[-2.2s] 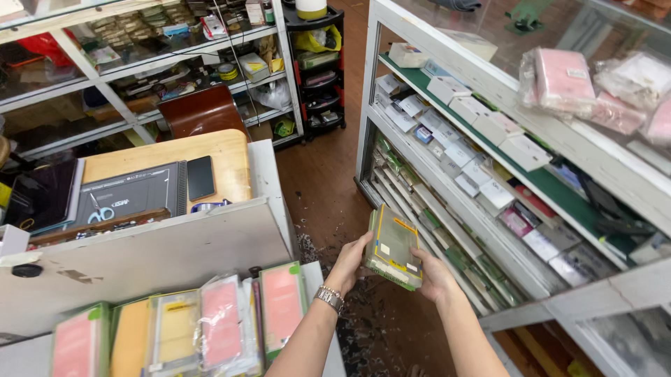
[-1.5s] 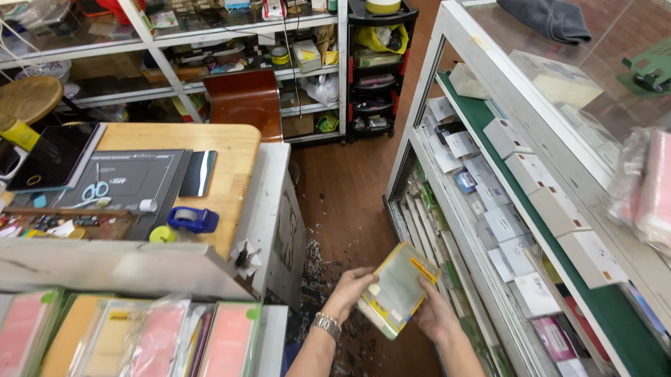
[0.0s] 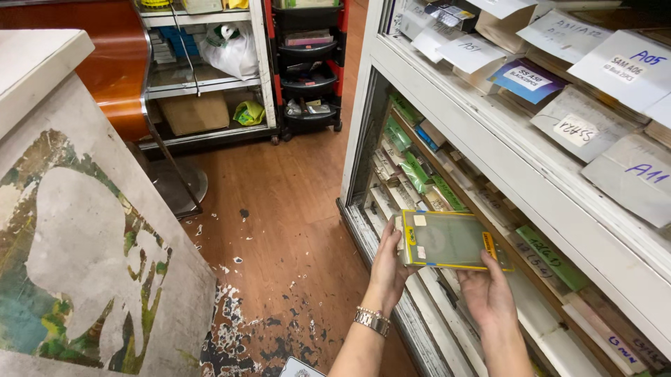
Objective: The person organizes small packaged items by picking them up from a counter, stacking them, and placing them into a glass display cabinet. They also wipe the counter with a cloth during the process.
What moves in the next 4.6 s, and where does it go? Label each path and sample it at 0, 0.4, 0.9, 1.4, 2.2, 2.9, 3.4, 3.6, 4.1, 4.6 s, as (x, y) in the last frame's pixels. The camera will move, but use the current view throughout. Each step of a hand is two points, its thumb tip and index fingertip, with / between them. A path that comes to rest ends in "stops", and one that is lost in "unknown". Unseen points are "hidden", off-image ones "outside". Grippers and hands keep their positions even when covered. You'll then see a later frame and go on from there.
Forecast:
clear phone case packs with yellow trim: (453, 240) (456, 260) (467, 280) (478, 285) (474, 254) (485, 252) (481, 245) (482, 242) (469, 223) (448, 190)
pale green phone case pack: hidden (437, 222) (442, 217) (450, 197) (450, 197) (450, 189) (392, 215) (379, 223) (394, 233) (399, 239)
left hand: (396, 233)/(395, 219) (388, 238)/(404, 234) (406, 219)/(411, 219) (422, 216)/(426, 219) (445, 248)/(429, 229) (444, 192)/(440, 196) (338, 235)/(344, 235) (328, 243)/(332, 244) (341, 247)/(347, 249) (343, 249)/(351, 253)
right hand: (484, 254)/(478, 246) (486, 270)/(483, 260) (502, 283)/(482, 271) (513, 276)/(502, 272) (507, 263)/(505, 274) (496, 276)/(515, 268) (489, 263)/(521, 261) (491, 255)/(522, 257) (489, 236)/(495, 247) (438, 215)/(464, 207)

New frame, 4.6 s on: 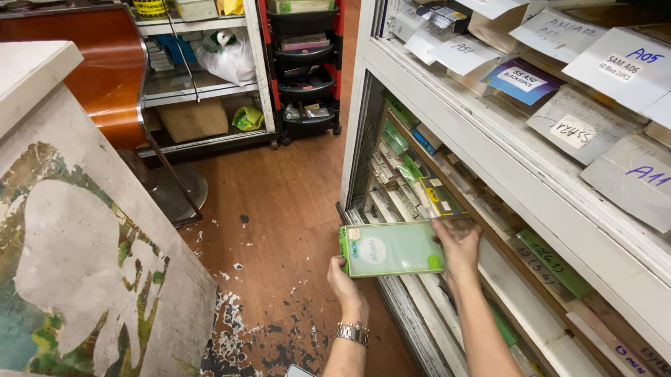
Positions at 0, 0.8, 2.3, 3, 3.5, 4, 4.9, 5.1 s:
pale green phone case pack: (393, 249) (419, 254) (470, 259) (465, 256) (463, 252) (490, 252) hidden hidden
left hand: (339, 259)/(347, 262) (365, 261)/(372, 267) (436, 230)/(437, 232) (434, 211)/(431, 215) (419, 253)/(419, 252) (359, 240)/(362, 252) unknown
right hand: (434, 224)/(461, 215) (464, 243)/(492, 243) (475, 269)/(477, 261) (462, 277)/(495, 266) (462, 275)/(489, 264) (394, 249)/(393, 238) unknown

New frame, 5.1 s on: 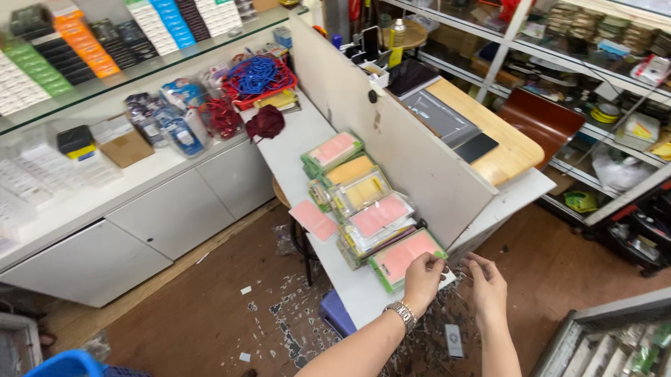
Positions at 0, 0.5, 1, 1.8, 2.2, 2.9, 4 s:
left hand: (441, 260)/(443, 264) (344, 216)/(348, 221) (309, 180)/(313, 184) (364, 196)/(366, 194) (359, 192)/(362, 188) (325, 147)/(325, 159) (330, 137)/(331, 154)
right hand: (471, 262)/(466, 255) (376, 213)/(374, 208) (359, 188)/(364, 187) (408, 222)/(415, 227) (384, 209)/(406, 215) (330, 157)/(344, 164) (333, 160)/(344, 168)

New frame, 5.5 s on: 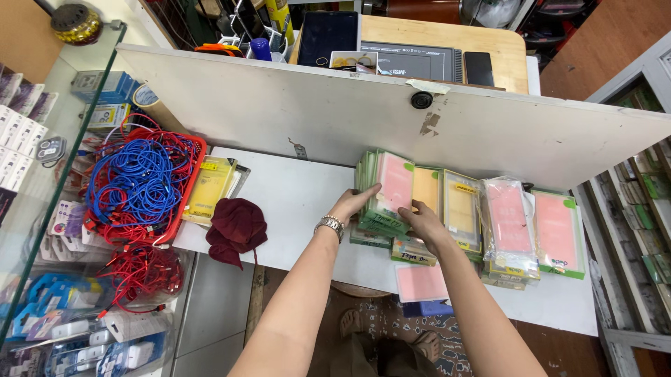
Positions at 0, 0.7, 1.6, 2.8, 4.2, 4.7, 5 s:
stack of green-boxed pink phone cases: (390, 188) (383, 187) (373, 184) stops
clear boxes of yellow phone cases: (462, 212) (462, 212) (462, 212) (463, 201) (417, 205) (402, 194) (418, 201)
green-boxed pink phone case: hidden hidden hidden (452, 236) (448, 212) (461, 209) (465, 197)
left hand: (376, 188)/(361, 196) (352, 196)/(357, 201) (412, 199)/(409, 195) (449, 201)/(446, 209) (394, 202)/(396, 208) (380, 192)/(384, 196) (400, 206)/(405, 209)
right hand: (399, 210)/(408, 203) (411, 179)/(408, 186) (474, 212)/(470, 209) (461, 257)/(455, 264) (450, 229)/(445, 232) (466, 223)/(452, 226) (475, 220)/(461, 222)

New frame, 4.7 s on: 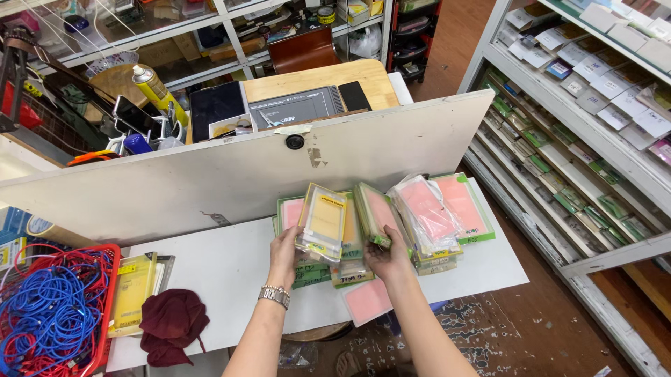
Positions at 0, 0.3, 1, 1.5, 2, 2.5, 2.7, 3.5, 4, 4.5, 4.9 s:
clear boxes of yellow phone cases: (323, 221) (341, 222) (392, 261) stops
green-boxed pink phone case: (380, 215) (371, 204) (346, 210) (375, 183) (354, 186) (329, 217) (327, 224) (340, 236) (354, 229) (372, 228) (371, 227)
green-boxed pink phone case: (363, 218) (355, 210) (323, 228) (328, 211) (321, 218) (303, 236) (306, 247) (348, 276) (369, 266) (389, 262) (391, 261)
pink phone cases in plastic bag: (426, 210) (426, 210) (426, 210) (426, 210) (426, 210) (426, 210) (426, 210) (418, 209) (419, 210) (454, 207) (458, 204)
left hand: (298, 228)/(305, 229) (322, 233)/(330, 234) (316, 210)/(327, 215) (307, 206)/(316, 207) (302, 211)/(308, 206) (294, 216)/(309, 210) (300, 213)/(310, 214) (330, 228)/(331, 227) (347, 220)/(349, 223) (368, 216)/(370, 219) (366, 217)/(369, 220)
right hand: (387, 226)/(378, 232) (385, 222)/(376, 228) (370, 201)/(370, 202) (401, 190)/(398, 193) (383, 196)/(377, 199) (348, 225)/(344, 214) (342, 231)/(341, 221) (427, 214)/(443, 199) (436, 223)/(441, 213) (471, 226)/(482, 208) (448, 226)/(444, 227)

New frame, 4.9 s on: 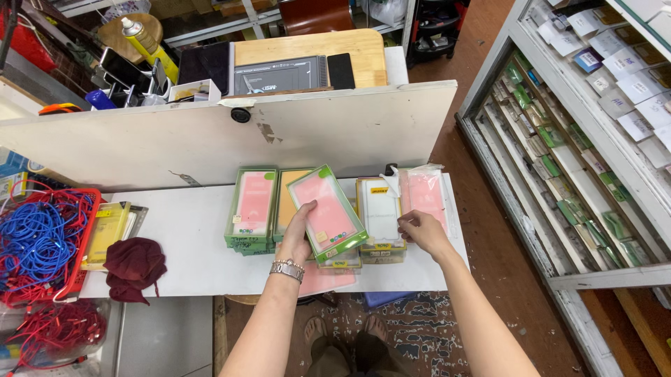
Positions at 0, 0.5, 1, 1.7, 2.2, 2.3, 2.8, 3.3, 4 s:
green-boxed pink phone case: (326, 212) (334, 216) (328, 203) (243, 207) (223, 231) stops
green-boxed pink phone case: (338, 248) (340, 258) (308, 212) (243, 243) (221, 265) (197, 238) stops
left hand: (314, 201)/(321, 204) (312, 204)/(318, 206) (287, 193)/(299, 199) (195, 202)/(207, 203) (195, 227)/(180, 217) (197, 224)/(179, 212) (238, 207)/(235, 204) (247, 204)/(245, 205) (253, 196)/(251, 203)
right hand: (400, 222)/(400, 222) (341, 212)/(342, 206) (331, 202)/(321, 211) (225, 202)/(233, 199) (245, 184)/(249, 184) (258, 179)/(266, 174) (269, 193)/(279, 187) (318, 201)/(334, 191) (314, 206)/(333, 198)

